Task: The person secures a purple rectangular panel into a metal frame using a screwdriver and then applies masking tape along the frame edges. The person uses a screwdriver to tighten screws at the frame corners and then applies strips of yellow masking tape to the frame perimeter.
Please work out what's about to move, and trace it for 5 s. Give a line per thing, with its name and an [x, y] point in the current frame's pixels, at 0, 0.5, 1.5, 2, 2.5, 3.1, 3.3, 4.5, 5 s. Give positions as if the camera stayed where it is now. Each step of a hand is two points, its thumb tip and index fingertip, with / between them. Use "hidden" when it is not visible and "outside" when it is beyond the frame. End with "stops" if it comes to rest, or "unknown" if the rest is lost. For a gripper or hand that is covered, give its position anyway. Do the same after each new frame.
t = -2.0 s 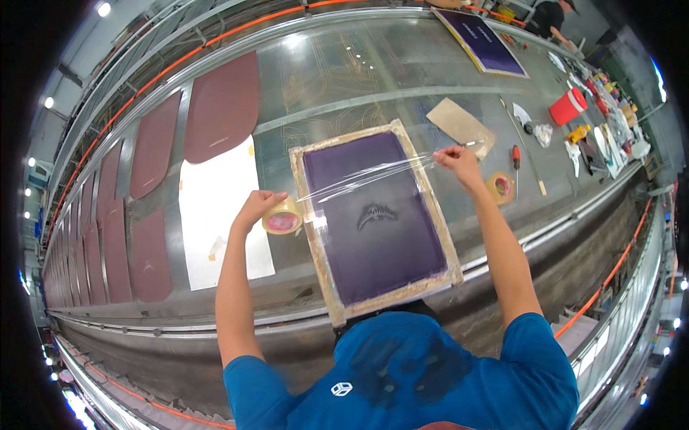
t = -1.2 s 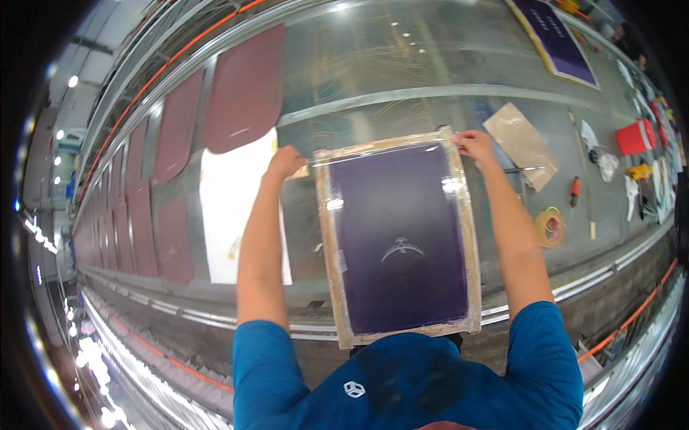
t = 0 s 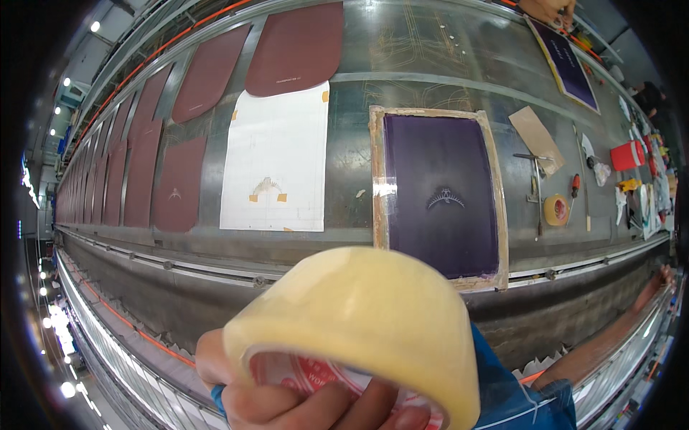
pale yellow roll of clear tape: [355, 344] [330, 203] [333, 223] stops
strip of clear tape: [560, 387] [561, 407] [585, 280] [433, 116] [432, 117] [437, 112] [437, 112] [437, 112] hidden
left hand: [412, 414]/[407, 405] [337, 227]/[333, 216] [468, 213]/[465, 193] [363, 111]/[359, 117] [367, 115]/[362, 121] [410, 125]/[405, 108] [416, 131]/[408, 110] [370, 117]/[349, 108] [380, 238]/[374, 244]
right hand: [666, 280]/[665, 275] [667, 276]/[668, 271] [637, 168]/[636, 157] [492, 124]/[492, 128] [493, 124]/[492, 127] [459, 128]/[462, 115] [436, 135]/[444, 115] [482, 121]/[492, 122] [504, 243]/[505, 251]

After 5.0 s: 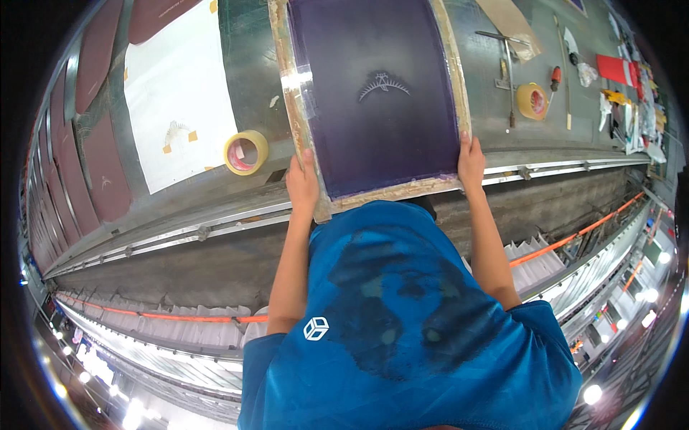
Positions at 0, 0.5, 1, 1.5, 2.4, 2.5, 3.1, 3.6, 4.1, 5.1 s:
wooden screen frame with purple mesh: [375, 77] [379, 84] [375, 80] [362, 75] [359, 83] stops
orange-handled screwdriver: [554, 84] [554, 84] [554, 84] [554, 84] [554, 84] [554, 84] [554, 84] hidden hidden [474, 239]
left hand: [307, 150]/[305, 154] [295, 155]/[304, 151] [299, 161]/[301, 157] [293, 155]/[283, 151] [285, 172]/[271, 158] [298, 169]/[282, 156] [379, 209]/[366, 195] [367, 235]/[356, 226] [418, 199]/[417, 188] [520, 151]/[526, 151]
right hand: [465, 133]/[467, 140] [503, 142]/[480, 139] [470, 156]/[460, 155] [449, 159]/[458, 150] [440, 211]/[433, 204] [453, 207]/[445, 200] [547, 111]/[546, 107] [553, 84]/[553, 86] [624, 195]/[627, 194] [473, 243]/[472, 238]

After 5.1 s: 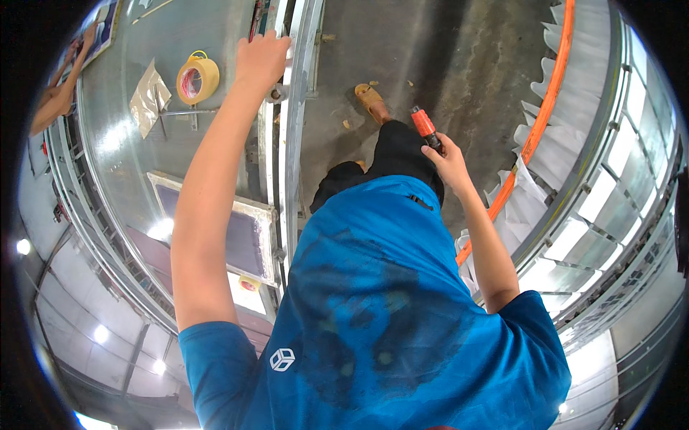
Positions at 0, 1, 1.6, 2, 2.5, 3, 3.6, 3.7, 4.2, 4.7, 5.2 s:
orange-handled screwdriver: [430, 134] [375, 58] [212, 202] [231, 242] [224, 227] [226, 285] [270, 281] [272, 280] [266, 248] [208, 234] [217, 255]
small silver screw: hidden [226, 163] [225, 256] [266, 252] [276, 237] [265, 277] [270, 280] [270, 279] [290, 268] [258, 274] [255, 283]
left hand: [281, 60]/[282, 48] [221, 169]/[217, 164] [225, 262]/[215, 256] [270, 249]/[260, 238] [280, 241]/[273, 238] [266, 280]/[263, 276] [278, 277]/[279, 267] [278, 275]/[282, 266] [284, 272]/[282, 268] [258, 278]/[254, 277] [256, 288]/[250, 288]
right hand: [423, 148]/[429, 135] [374, 73]/[368, 63] [229, 231]/[213, 210] [260, 255]/[247, 239] [249, 214]/[241, 200] [243, 273]/[230, 274] [272, 289]/[256, 287] [273, 291]/[256, 286] [271, 267]/[257, 259] [204, 199]/[196, 162] [212, 231]/[207, 188]

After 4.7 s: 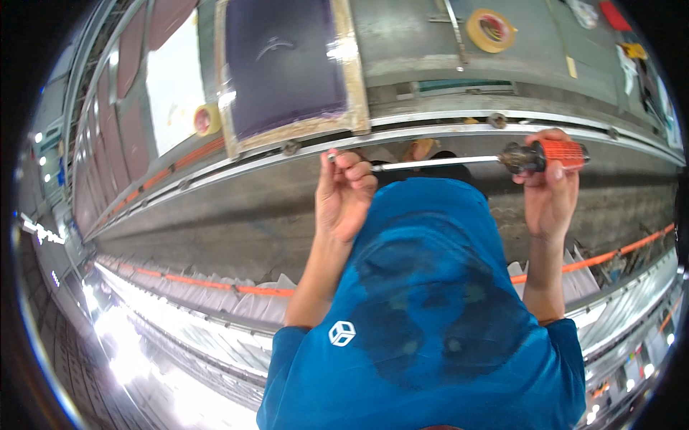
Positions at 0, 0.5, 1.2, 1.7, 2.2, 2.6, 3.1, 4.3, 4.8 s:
orange-handled screwdriver: [517, 158] [488, 159] [489, 177] [445, 194] [416, 180] [414, 175] [408, 169] [384, 143] [393, 135]
small silver screw: [332, 157] [330, 163] [345, 171] [386, 153] [384, 132] [393, 127] [393, 128] [346, 134] [355, 133]
left hand: [317, 157]/[328, 155] [310, 164]/[321, 160] [326, 171]/[339, 166] [377, 152]/[386, 151] [377, 130]/[385, 129] [386, 128]/[394, 125] [388, 130]/[396, 126] [253, 125]/[233, 122] [241, 125]/[229, 115]
right hand: [551, 166]/[546, 129] [531, 174]/[522, 132] [516, 199]/[525, 153] [451, 213]/[456, 185] [424, 201]/[423, 173] [425, 200]/[419, 169] [421, 193]/[412, 162] [405, 154]/[383, 129] [386, 145]/[408, 128]

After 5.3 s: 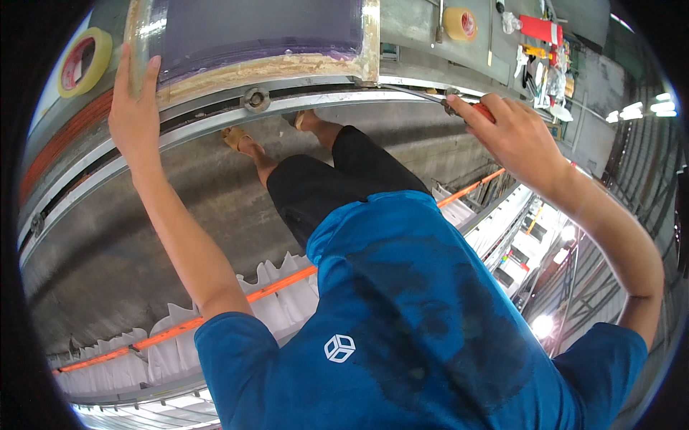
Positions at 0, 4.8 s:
right hand: [475, 128]/[459, 98] [477, 108]/[477, 99]

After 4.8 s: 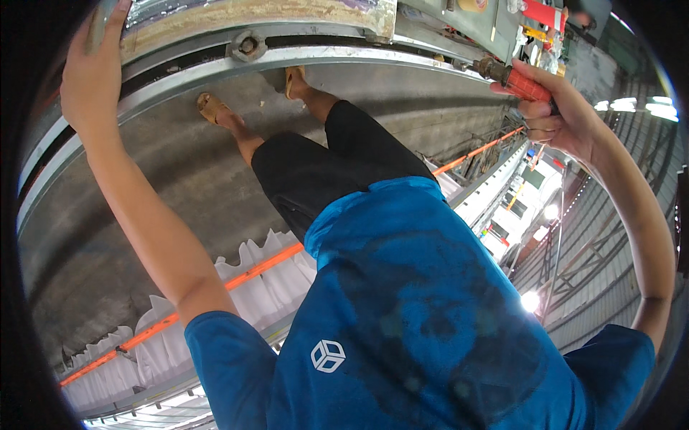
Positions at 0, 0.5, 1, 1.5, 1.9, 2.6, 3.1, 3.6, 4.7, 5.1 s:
orange-handled screwdriver: [495, 71] [494, 66] [497, 59] [474, 97] [488, 73] [482, 82] [477, 76] [480, 79] [416, 176] [390, 183]
right hand: [509, 74]/[503, 65] [514, 82]/[506, 71] [513, 77]/[503, 63] [495, 97]/[487, 102] [506, 101]/[504, 64] [500, 93]/[497, 79] [496, 110]/[496, 70] [494, 103]/[489, 67] [419, 190]/[417, 174] [393, 197]/[391, 182]

